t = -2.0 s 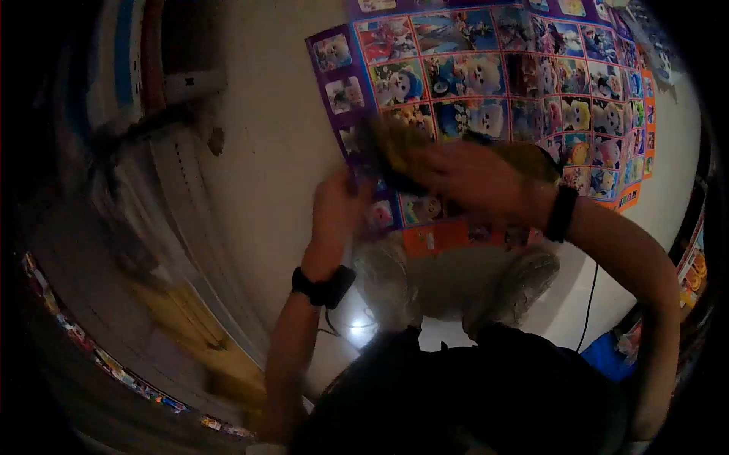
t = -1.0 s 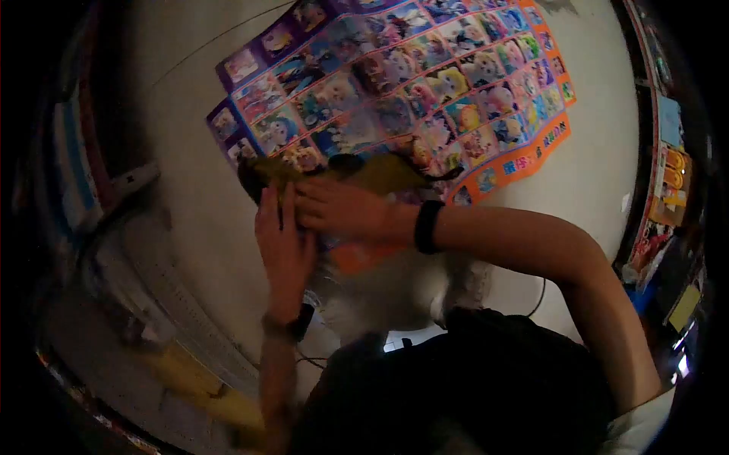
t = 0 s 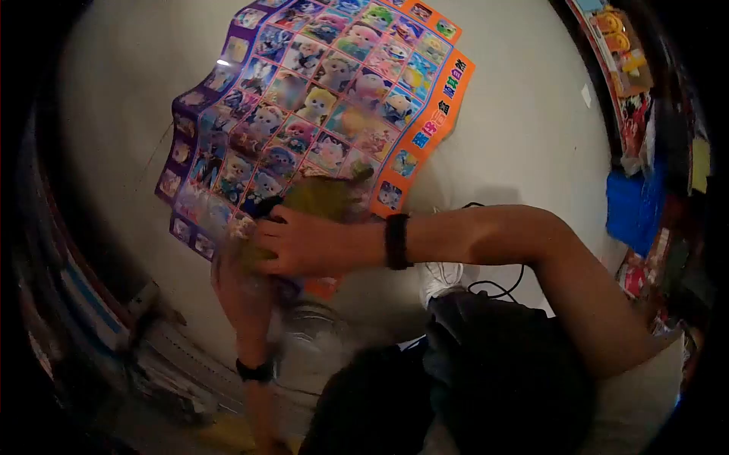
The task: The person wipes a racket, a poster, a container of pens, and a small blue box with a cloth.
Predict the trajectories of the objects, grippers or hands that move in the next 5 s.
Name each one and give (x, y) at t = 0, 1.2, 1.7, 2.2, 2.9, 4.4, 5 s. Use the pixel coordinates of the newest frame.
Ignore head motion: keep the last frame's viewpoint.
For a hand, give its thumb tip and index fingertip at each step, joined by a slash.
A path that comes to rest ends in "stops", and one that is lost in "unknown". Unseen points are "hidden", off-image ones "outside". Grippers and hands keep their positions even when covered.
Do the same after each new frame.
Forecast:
yellow and dark gray cloth: (302, 205) (316, 164) (329, 183) (338, 196) (338, 187) (326, 210) (321, 206)
left hand: (260, 268)/(235, 248) (301, 187)/(286, 157) (313, 211)/(307, 177) (304, 224)/(294, 193) (315, 191)/(315, 190) (323, 228)/(325, 232) (326, 224)/(332, 230)
right hand: (285, 262)/(260, 262) (334, 191)/(313, 163) (343, 206)/(326, 178) (343, 208)/(319, 184) (331, 202)/(325, 150) (327, 242)/(306, 203) (332, 223)/(311, 192)

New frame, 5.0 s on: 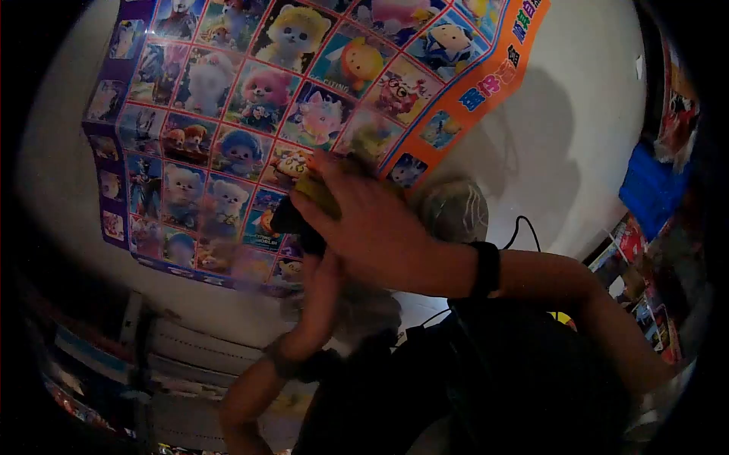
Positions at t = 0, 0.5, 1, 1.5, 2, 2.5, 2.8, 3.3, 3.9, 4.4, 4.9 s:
yellow and dark gray cloth: (319, 202) (313, 212) (314, 224) (355, 248) (353, 300) (366, 212) (339, 238) (328, 251) (297, 216) (233, 144) (239, 145)
left hand: (330, 230)/(338, 224) (335, 235)/(344, 231) (337, 260)/(300, 228) (395, 284)/(341, 243) (373, 302)/(346, 272) (442, 277)/(374, 220) (367, 263)/(336, 237) (355, 271)/(342, 249) (301, 254)/(294, 219) (213, 216)/(223, 173) (255, 210)/(241, 173)
right hand: (339, 237)/(301, 194) (336, 224)/(314, 156) (334, 255)/(340, 196) (373, 266)/(381, 226) (360, 289)/(363, 275) (416, 210)/(417, 151) (374, 263)/(354, 215) (357, 276)/(345, 252) (319, 246)/(280, 199) (270, 209)/(216, 159) (287, 201)/(243, 145)

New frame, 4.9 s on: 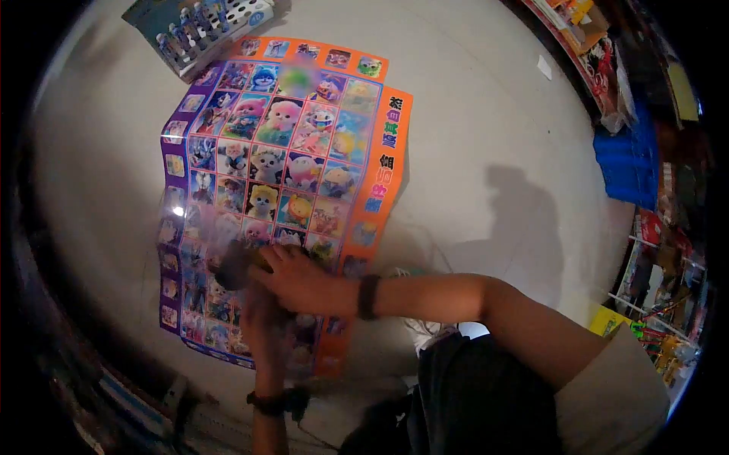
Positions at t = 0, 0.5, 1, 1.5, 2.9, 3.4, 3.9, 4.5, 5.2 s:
yellow and dark gray cloth: (251, 265) (249, 267) (248, 259) (270, 203) (292, 401) (291, 403) (288, 386) (287, 387) (292, 382)
left hand: (263, 296)/(256, 281) (262, 301)/(251, 286) (265, 284)/(247, 275) (286, 249)/(267, 219) (274, 394)/(290, 378) (267, 399)/(256, 367) (262, 383)/(260, 362) (262, 384)/(263, 364) (267, 379)/(264, 359)
right hand: (283, 294)/(252, 265) (282, 292)/(253, 264) (276, 286)/(251, 256) (289, 223)/(285, 189) (305, 441)/(293, 435) (278, 345)/(267, 323) (293, 305)/(262, 256) (293, 297)/(267, 247) (294, 297)/(270, 247)

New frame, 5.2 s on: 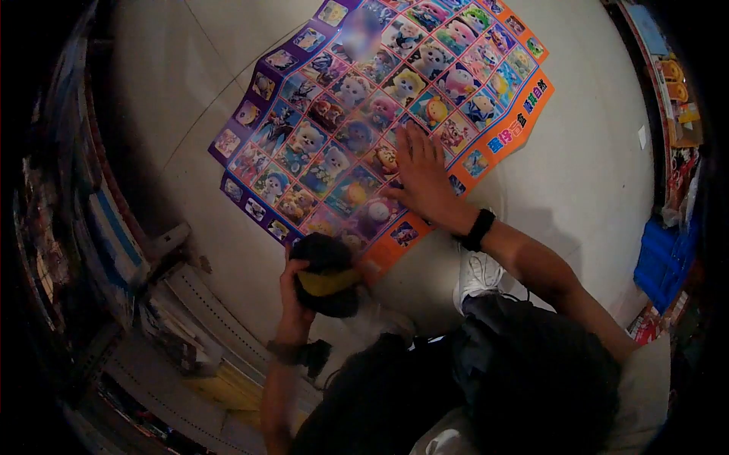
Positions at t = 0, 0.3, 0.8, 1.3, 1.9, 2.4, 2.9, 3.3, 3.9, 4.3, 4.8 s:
yellow and dark gray cloth: (326, 275) (325, 268) (341, 272) (379, 246) (474, 211) (520, 208) (582, 137) (550, 163) (559, 152) (531, 157) (458, 302)
colorful cartoon character poster: (382, 114) (382, 114) (385, 128) (379, 117) (378, 117) (334, 103) (508, 85) (484, 85) (468, 84) (474, 92) (543, 31)
left hand: (303, 260)/(305, 239) (298, 253)/(308, 238) (313, 245)/(334, 230) (358, 215)/(368, 197) (453, 159)/(425, 151) (507, 163)/(460, 146) (583, 134)/(560, 88) (555, 163)/(537, 128) (560, 153)/(539, 106) (535, 158)/(516, 124) (500, 293)/(431, 227)
right hand: (387, 186)/(402, 125) (387, 185)/(401, 124) (389, 171)/(408, 103) (472, 105)/(456, 76) (620, 148)/(599, 103) (649, 120)/(649, 105) (627, 97)/(619, 88) (615, 127)/(602, 99) (563, 147)/(551, 124) (566, 116)/(559, 106) (663, 91)/(663, 89)

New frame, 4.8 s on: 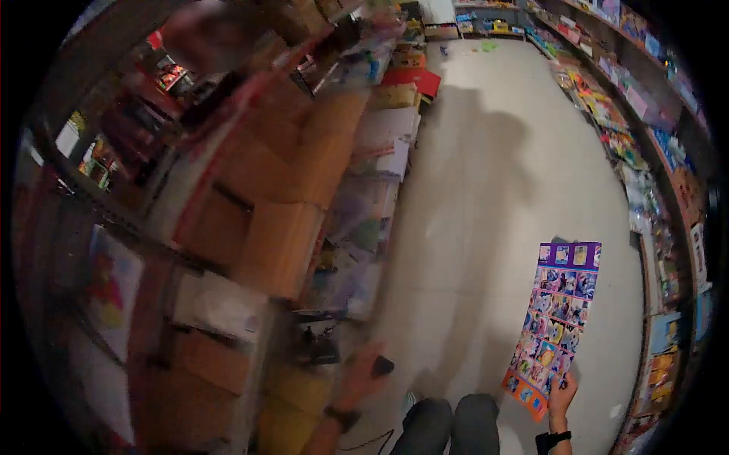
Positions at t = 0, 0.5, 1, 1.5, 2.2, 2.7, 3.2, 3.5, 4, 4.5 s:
yellow and dark gray cloth: (382, 367) outside outside outside outside outside outside outside outside outside
colorful cartoon character poster: (555, 326) (475, 369) (518, 443) (436, 439) (372, 339) (325, 340) (324, 327) (286, 340) (293, 354) (310, 330)
left hand: (392, 379)/(389, 346) outside/(585, 416) unknown
right hand: (569, 372)/(571, 371) (576, 444)/(575, 430) (617, 446)/(622, 410) (660, 375)/(621, 365) unknown

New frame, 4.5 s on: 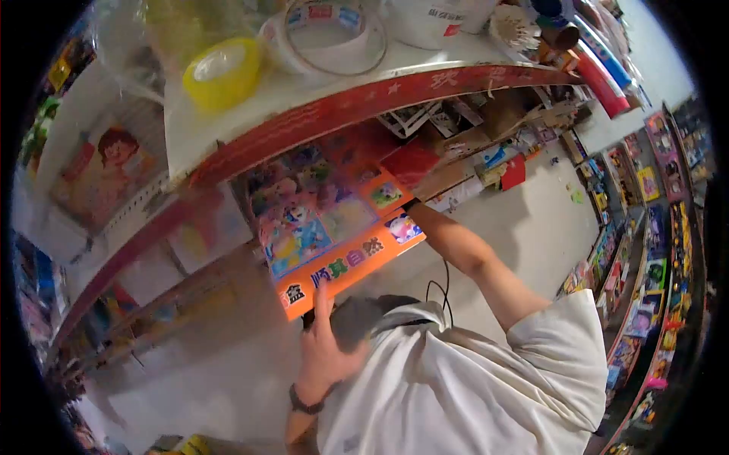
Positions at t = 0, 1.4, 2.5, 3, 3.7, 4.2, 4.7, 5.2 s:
yellow and dark gray cloth: (355, 322) (378, 309) (371, 306) (390, 365) (454, 413) (422, 387) (439, 383) (497, 403)
blue display box of pens: (426, 348) (426, 348) (426, 348) (426, 348) (426, 348) (426, 348) (439, 359) (494, 367)
left hand: (356, 335)/(319, 278) (371, 304)/(355, 277) (368, 298)/(358, 274) (386, 359)/(394, 335) (445, 373)/(440, 373) (421, 344)/(419, 335) (432, 346)/(430, 342) (474, 354)/(470, 343)
right hand: (363, 193)/(354, 171) (428, 200)/(417, 192) (382, 320)/(373, 290) (396, 370)/(394, 357) (456, 415)/(461, 406) (428, 376)/(426, 382) (442, 375)/(441, 378) (500, 388)/(495, 385)

